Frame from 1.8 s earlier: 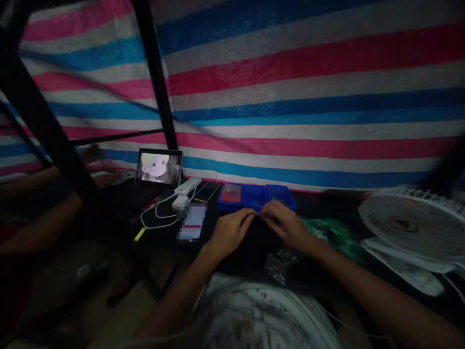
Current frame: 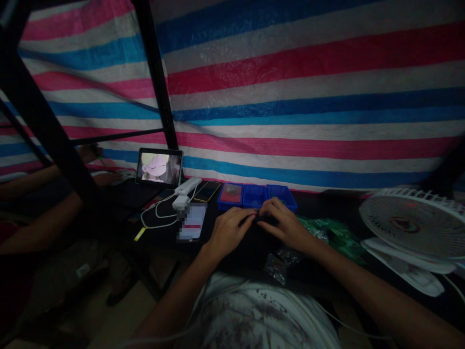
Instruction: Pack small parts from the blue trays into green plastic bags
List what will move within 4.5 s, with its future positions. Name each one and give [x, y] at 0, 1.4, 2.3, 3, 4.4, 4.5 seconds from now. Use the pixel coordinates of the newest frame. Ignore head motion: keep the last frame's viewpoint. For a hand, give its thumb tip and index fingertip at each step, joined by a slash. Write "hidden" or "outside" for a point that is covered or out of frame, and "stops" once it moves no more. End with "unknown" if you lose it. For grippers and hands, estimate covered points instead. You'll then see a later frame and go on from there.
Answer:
small clear plastic bag: [256, 216] [258, 209] [259, 208] [258, 206] [256, 203] [256, 203]
left hand: [252, 218]/[257, 214] [252, 218]/[256, 209] [251, 218]/[255, 208] [252, 219]/[255, 208] [265, 238]/[267, 234] [269, 244]/[271, 234]
right hand: [261, 223]/[260, 218] [263, 218]/[259, 212] [268, 212]/[264, 213] [268, 212]/[257, 206] [277, 201]/[270, 194] [280, 199]/[274, 193]

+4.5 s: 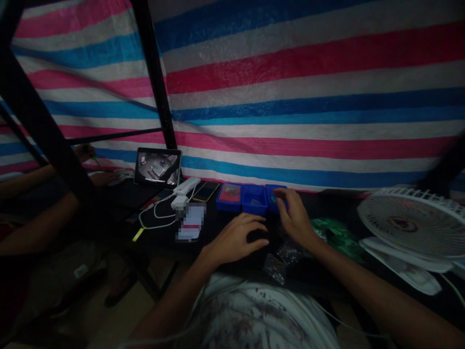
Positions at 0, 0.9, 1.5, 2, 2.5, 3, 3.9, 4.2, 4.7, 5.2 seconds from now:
small clear plastic bag: [275, 269] [275, 269] [275, 269] [275, 269] [277, 273] [256, 229] [256, 219] stops
small clear plastic bag: [287, 255] [285, 252] [266, 240] [261, 235] hidden hidden [255, 235] stops
left hand: [268, 243]/[270, 234] [281, 270]/[292, 257] [266, 244]/[271, 236] [260, 233]/[267, 227] [283, 293]/[287, 267] [257, 222]/[259, 226] [252, 220]/[253, 221] stops
right hand: [279, 199]/[273, 192] [282, 196]/[277, 191] [279, 198]/[275, 194] [278, 198]/[274, 194] [277, 198]/[273, 194] [273, 201]/[269, 201] [261, 218]/[259, 218] stops

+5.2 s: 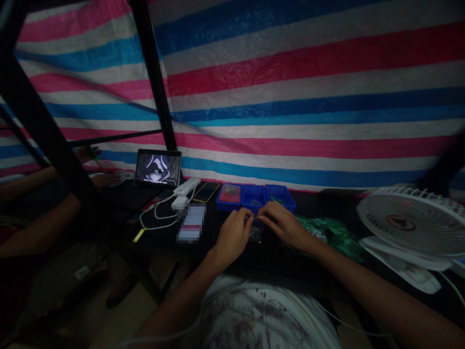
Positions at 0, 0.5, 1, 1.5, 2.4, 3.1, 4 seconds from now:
small clear plastic bag: [256, 221] [256, 220] [257, 219] [255, 217] [256, 209] [255, 212] [257, 208]
left hand: [251, 219]/[253, 219] [252, 220]/[254, 221] [251, 219]/[253, 221] [248, 218]/[253, 218] [249, 217]/[254, 215] [246, 217]/[257, 214] [246, 216]/[258, 209]

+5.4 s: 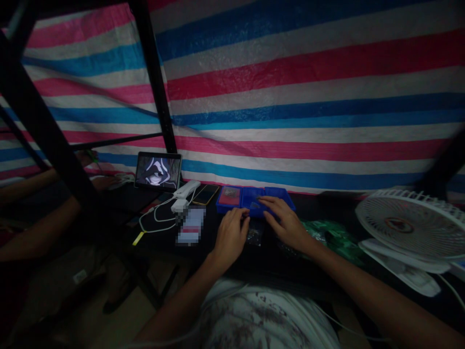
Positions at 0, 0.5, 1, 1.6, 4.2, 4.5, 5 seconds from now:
small clear plastic bag: [254, 238] [252, 234] [254, 224] [255, 222] [252, 214] stops
left hand: [247, 218]/[250, 213] [264, 240]/[254, 228] [248, 222]/[253, 222] [252, 222]/[254, 222] [247, 215]/[249, 219] [248, 215]/[253, 214] [245, 217]/[252, 212]
right hand: [266, 213]/[256, 202] [263, 214]/[258, 207] [262, 217]/[258, 215] [259, 222]/[255, 219] [257, 213]/[252, 216] [256, 211]/[255, 214] [261, 213]/[258, 214]

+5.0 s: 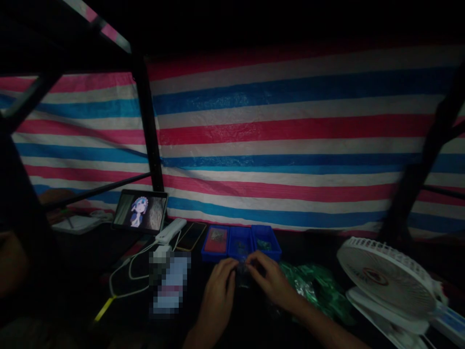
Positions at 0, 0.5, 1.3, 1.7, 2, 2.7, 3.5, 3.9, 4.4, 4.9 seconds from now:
small clear plastic bag: [243, 268] [246, 260] [244, 257] [243, 257] [244, 257] [246, 259] [245, 250] [241, 246] stops
small clear plastic bag: [244, 285] [244, 285] [244, 285] [244, 285] [244, 285] [244, 285] [244, 285] [244, 285] [241, 274] [241, 275]
left hand: [233, 272]/[240, 264] [235, 275]/[241, 265] [237, 276]/[244, 264] [236, 276]/[244, 265] [237, 277]/[245, 264] [235, 274]/[242, 263] [237, 276]/[240, 261] [242, 285]/[246, 275] [235, 277]/[240, 280] [239, 275]/[241, 274]
right hand: [249, 266]/[246, 267] [249, 260]/[251, 261] [247, 262]/[247, 258] [247, 262]/[245, 263] [247, 262]/[244, 256] [251, 256]/[249, 259] [251, 257]/[247, 252] [250, 257]/[245, 247] [250, 257]/[248, 260] [243, 272]/[245, 275]

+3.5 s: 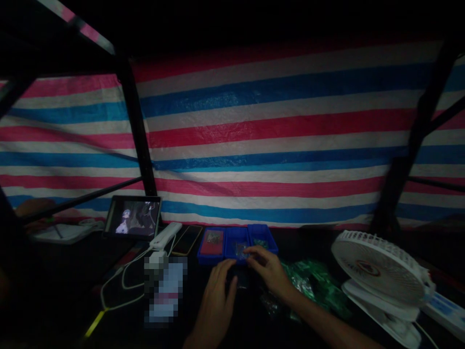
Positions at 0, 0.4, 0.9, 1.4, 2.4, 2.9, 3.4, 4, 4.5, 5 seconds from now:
left hand: [234, 279]/[237, 263] [240, 287]/[244, 276] [233, 279]/[238, 282] [236, 278]/[238, 276] [236, 279]/[238, 284] [234, 278]/[236, 284] [240, 274]/[239, 280] [242, 279]/[239, 286] [238, 278]/[236, 285] [238, 277]/[237, 284]
right hand: [248, 259]/[244, 254] [247, 258]/[242, 248] [247, 258]/[245, 261] [240, 274]/[242, 277] [239, 279]/[242, 280] [242, 278]/[244, 277] [241, 275]/[245, 275] [241, 273]/[245, 275] [240, 274]/[244, 275] [241, 270]/[239, 273]

